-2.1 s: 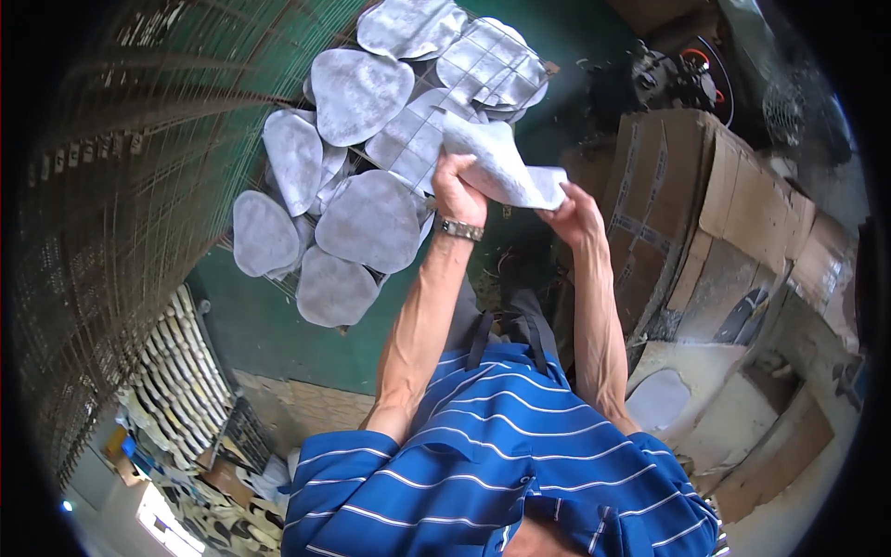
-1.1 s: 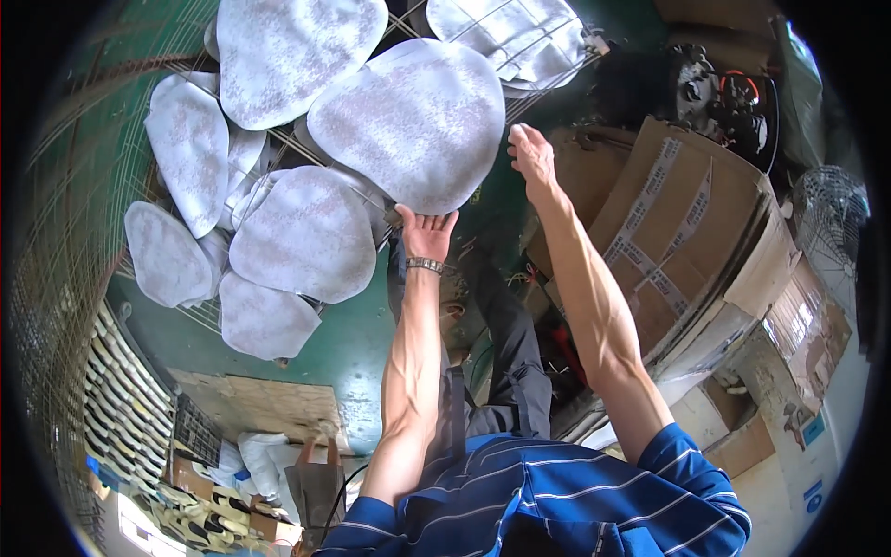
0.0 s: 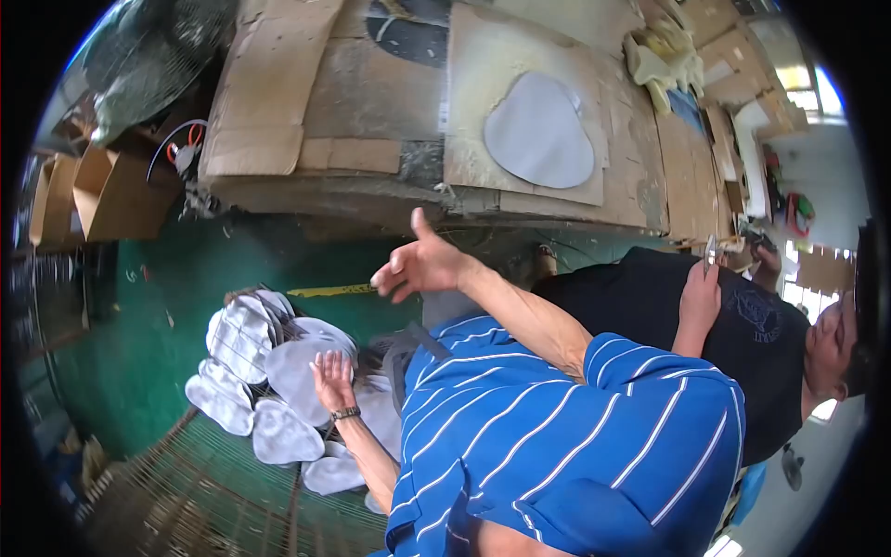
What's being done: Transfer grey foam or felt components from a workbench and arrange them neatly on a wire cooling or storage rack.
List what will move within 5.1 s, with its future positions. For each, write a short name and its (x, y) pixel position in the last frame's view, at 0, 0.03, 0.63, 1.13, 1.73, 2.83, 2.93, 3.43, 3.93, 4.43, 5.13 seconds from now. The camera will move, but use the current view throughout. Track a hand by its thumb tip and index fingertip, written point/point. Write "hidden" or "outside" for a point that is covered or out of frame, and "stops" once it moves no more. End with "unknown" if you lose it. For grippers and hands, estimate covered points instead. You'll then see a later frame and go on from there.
left hand: (311, 365)/(322, 352) (311, 363)/(322, 350) (342, 316)/(346, 311) (325, 350)/(327, 345) (334, 344)/(335, 342) (341, 351)/(339, 351) (343, 349)/(341, 349) (351, 352)/(348, 353) (349, 363)/(346, 364) (352, 359)/(349, 359) (348, 351)/(345, 350)
right hand: (418, 214)/(398, 271) (437, 207)/(416, 258) (511, 184)/(487, 176) (540, 220)/(522, 211) (496, 219)/(494, 201) (533, 185)/(494, 194) (525, 184)/(490, 208) (507, 194)/(514, 222) (510, 191)/(502, 211) (518, 209)/(502, 213) (517, 202)/(493, 204)

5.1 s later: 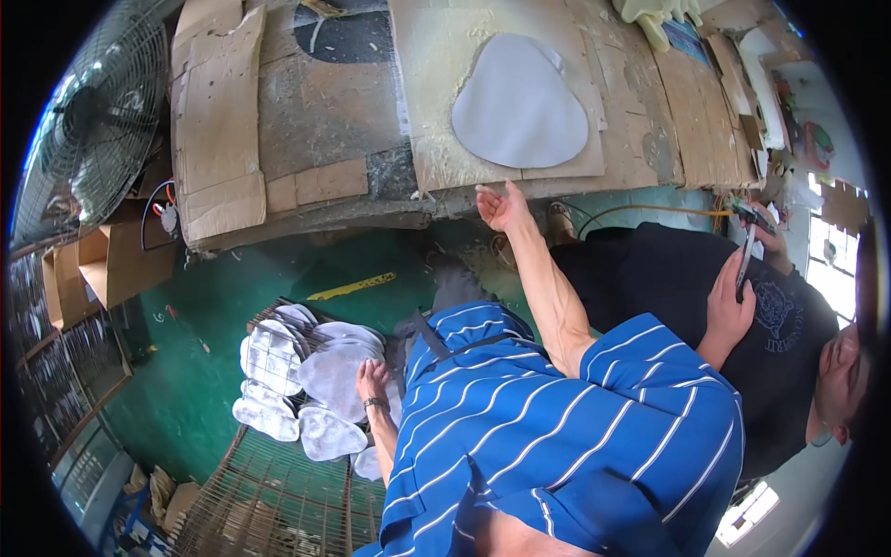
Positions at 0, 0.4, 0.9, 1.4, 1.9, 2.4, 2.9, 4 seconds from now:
left hand: (367, 360)/(365, 357) (387, 373)/(387, 369) (385, 364)/(387, 360) (410, 390)/(411, 385) (377, 372)/(378, 370) (374, 362)/(374, 361) (373, 361)/(373, 361) (364, 367)/(364, 367)
right hand: (509, 181)/(483, 189) (509, 205)/(498, 220) (330, 286)/(326, 274) (303, 398)/(307, 434) (373, 219)/(300, 315) (404, 179)/(339, 239) (415, 185)/(445, 152) (488, 173)/(489, 170)

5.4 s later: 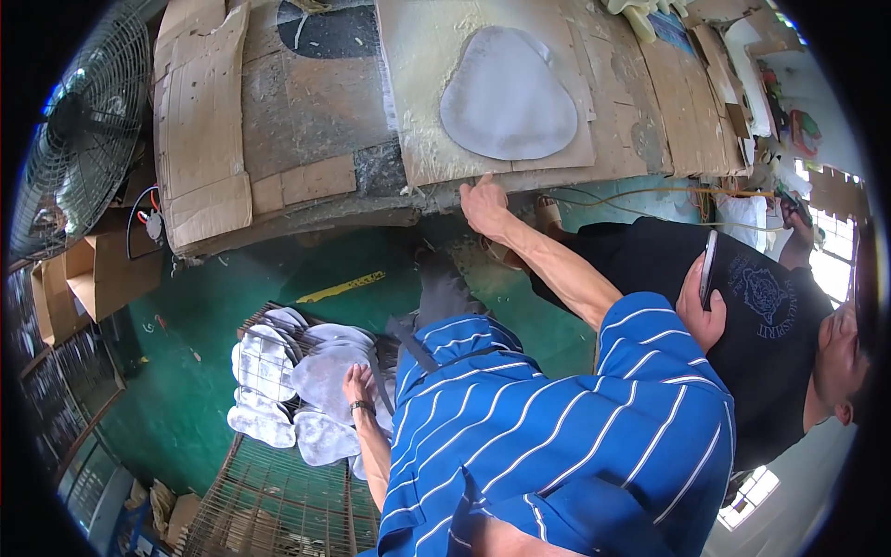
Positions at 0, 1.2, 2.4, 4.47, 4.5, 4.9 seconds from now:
grey felt seat pad: (507, 97) (507, 97) (510, 95) (284, 340) (284, 338) (291, 296)
left hand: (354, 364)/(354, 364) (362, 369)/(360, 369) (347, 327)/(345, 325) (260, 386)/(258, 363) (260, 388)/(257, 366) (273, 365)/(270, 337)
right hand: (475, 209)/(476, 196) (480, 201)/(486, 176) (471, 145)/(481, 128) (560, 125)/(558, 123) (562, 124)/(560, 121) (568, 110)/(565, 109)

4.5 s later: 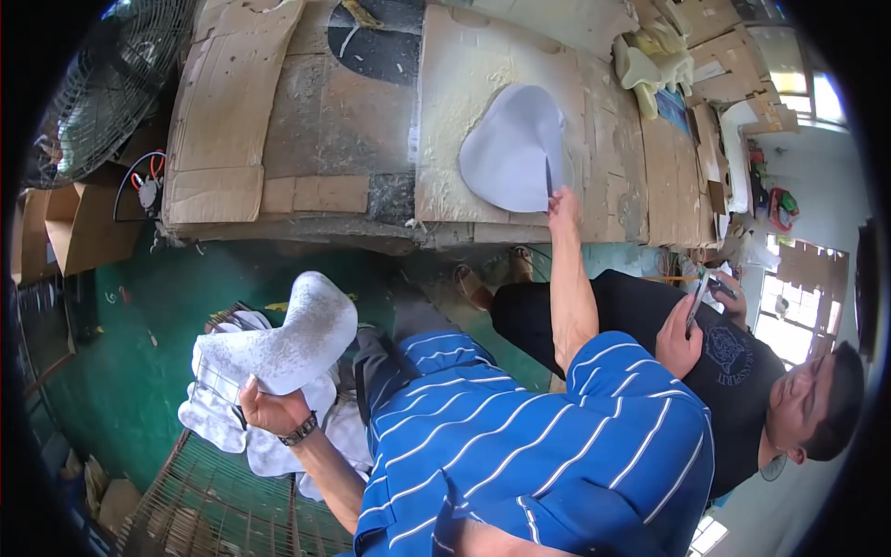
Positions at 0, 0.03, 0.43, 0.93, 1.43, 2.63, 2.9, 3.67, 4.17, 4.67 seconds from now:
grey felt seat pad: (283, 344) (283, 342) (298, 300) (337, 286) (357, 278) (272, 374) (247, 380) (229, 371) stops
grey felt seat pad: (512, 150) (513, 151) (514, 153) (523, 166) (531, 159) (513, 159) stops
left hand: (248, 386)/(250, 362) (248, 389)/(249, 365) (266, 367)/(267, 338) (286, 341)/(291, 317) (310, 327)/(316, 300) (265, 425)/(250, 406) (238, 428)/(232, 418) (247, 406)/(244, 404) (245, 419)/(249, 409) (248, 425)/(254, 425)
right hand: (559, 187)/(557, 184) (560, 187)/(559, 183) (568, 173)/(564, 172) (581, 166)/(572, 170) (487, 143)/(509, 125) (299, 284)/(298, 283) (244, 302)/(244, 281) (235, 327)/(237, 314) (235, 326)/(241, 311) (252, 308)/(257, 303)

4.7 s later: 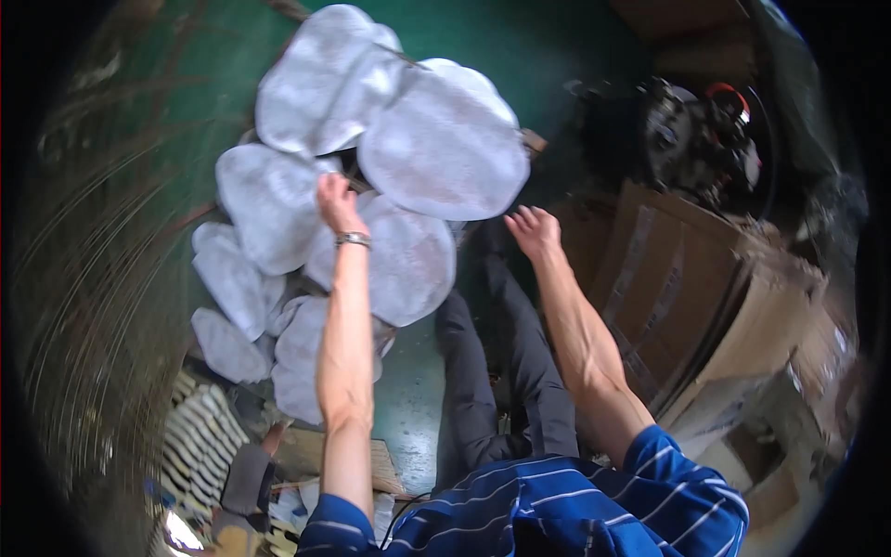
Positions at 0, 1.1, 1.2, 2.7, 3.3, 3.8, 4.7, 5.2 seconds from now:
grey felt seat pad: (633, 491) (633, 491) (633, 491) (633, 491) (635, 496) (636, 511) (651, 521) (531, 350)
wire rack shelf: (153, 230) (156, 355) (170, 356) (410, 312) stops
left hand: (334, 174)/(326, 173) (303, 467)/(269, 444) (349, 464)/(314, 443) (435, 306)/(400, 263) (543, 385)/(544, 359) (619, 488)/(646, 474) (641, 519)/(650, 492) (422, 318)/(460, 289)
right hand: (536, 208)/(531, 205) (587, 354)/(583, 341) (585, 358)/(581, 346) (569, 446)/(570, 432) (629, 477)/(633, 482) (630, 499)/(632, 500) (616, 477)/(605, 465) (628, 356)/(631, 325)

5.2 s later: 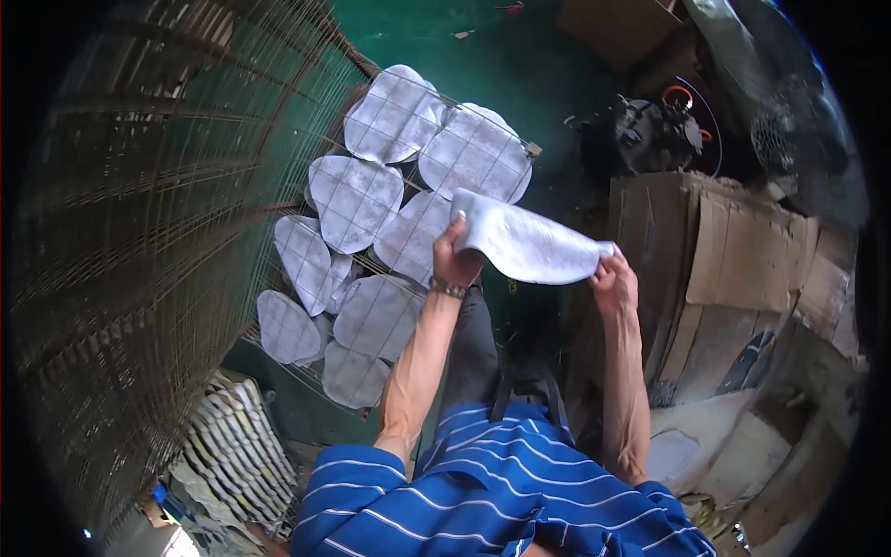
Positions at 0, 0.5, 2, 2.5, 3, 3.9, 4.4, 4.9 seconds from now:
grey felt seat pad: (529, 242) (428, 95) (401, 118) stops
grey felt seat pad: (668, 454) (668, 454) (668, 454) (668, 454) (668, 454) (668, 454) (671, 468) (694, 499)
left hand: (460, 217)/(482, 206) (356, 96)/(380, 86) (420, 238)/(420, 230) (573, 326)/(576, 302) (645, 380)/(644, 365) (661, 413)/(662, 400) (657, 449)/(650, 439) (702, 488)/(707, 484)
right hand: (605, 257)/(604, 241) (504, 111)/(510, 96) (589, 232)/(543, 214) (693, 412)/(686, 394) (634, 458)/(636, 450) (644, 451)/(646, 459) (647, 463)/(649, 463) (646, 469)/(649, 476)

